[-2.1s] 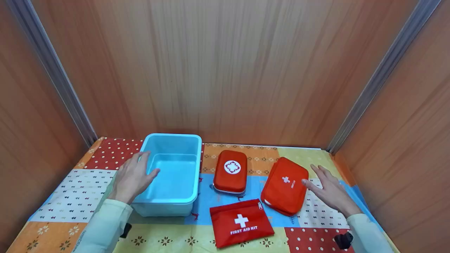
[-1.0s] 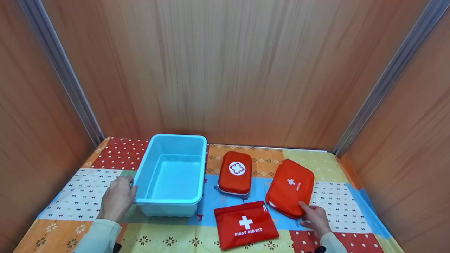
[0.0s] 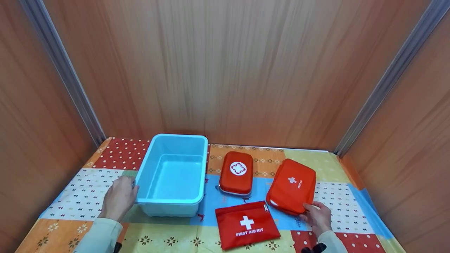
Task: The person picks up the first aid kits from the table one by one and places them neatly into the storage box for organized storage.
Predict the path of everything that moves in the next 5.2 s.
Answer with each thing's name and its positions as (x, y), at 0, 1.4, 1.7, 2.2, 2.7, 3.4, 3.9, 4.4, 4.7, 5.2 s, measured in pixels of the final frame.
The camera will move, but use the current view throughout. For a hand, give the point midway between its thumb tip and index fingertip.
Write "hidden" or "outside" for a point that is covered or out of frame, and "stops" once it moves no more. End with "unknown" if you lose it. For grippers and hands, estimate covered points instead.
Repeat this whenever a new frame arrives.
orange-red soft first aid bag with small white cross: (292, 186) (288, 162) (282, 161) (261, 155) (230, 152) (193, 163) (178, 168) (175, 178) (172, 185) (170, 181)
right hand: (306, 204) (306, 175) (300, 173) (278, 168) (248, 162) (210, 166) (195, 168) (192, 174) (190, 178) (195, 173)

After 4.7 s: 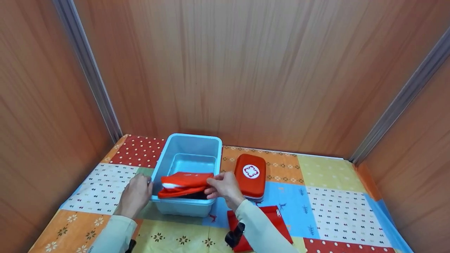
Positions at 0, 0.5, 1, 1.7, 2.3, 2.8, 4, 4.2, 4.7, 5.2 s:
red hard first aid case with round white emblem: (250, 176) (250, 176) (250, 176) (250, 176) (250, 171) (249, 171) (249, 169) (249, 168) (245, 158) (232, 152)
right hand: (205, 179) (210, 174) (235, 178) (262, 192) (257, 191) (255, 189) (256, 182) (257, 180) (255, 170) (244, 163)

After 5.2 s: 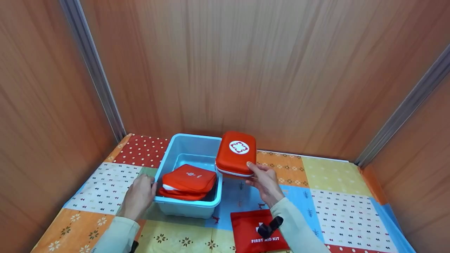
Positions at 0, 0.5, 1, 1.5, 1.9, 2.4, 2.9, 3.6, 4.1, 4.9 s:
red hard first aid case with round white emblem: (237, 154) (214, 159) (200, 169) (197, 183) stops
right hand: (248, 164) (230, 169) (216, 176) (213, 178) (218, 179) (235, 183) (262, 195) (272, 213) (273, 216) (274, 218)

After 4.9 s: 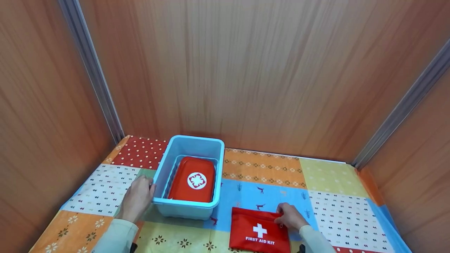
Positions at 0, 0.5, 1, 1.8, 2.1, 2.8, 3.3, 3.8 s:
flat red FIRST AID KIT pouch: (259, 231) (262, 235) (264, 233) (273, 193) (275, 186) (256, 169) (227, 165) (212, 171)
right hand: (273, 220) (280, 229) (283, 231) (288, 202) (289, 196) (269, 179) (240, 172) (223, 175)

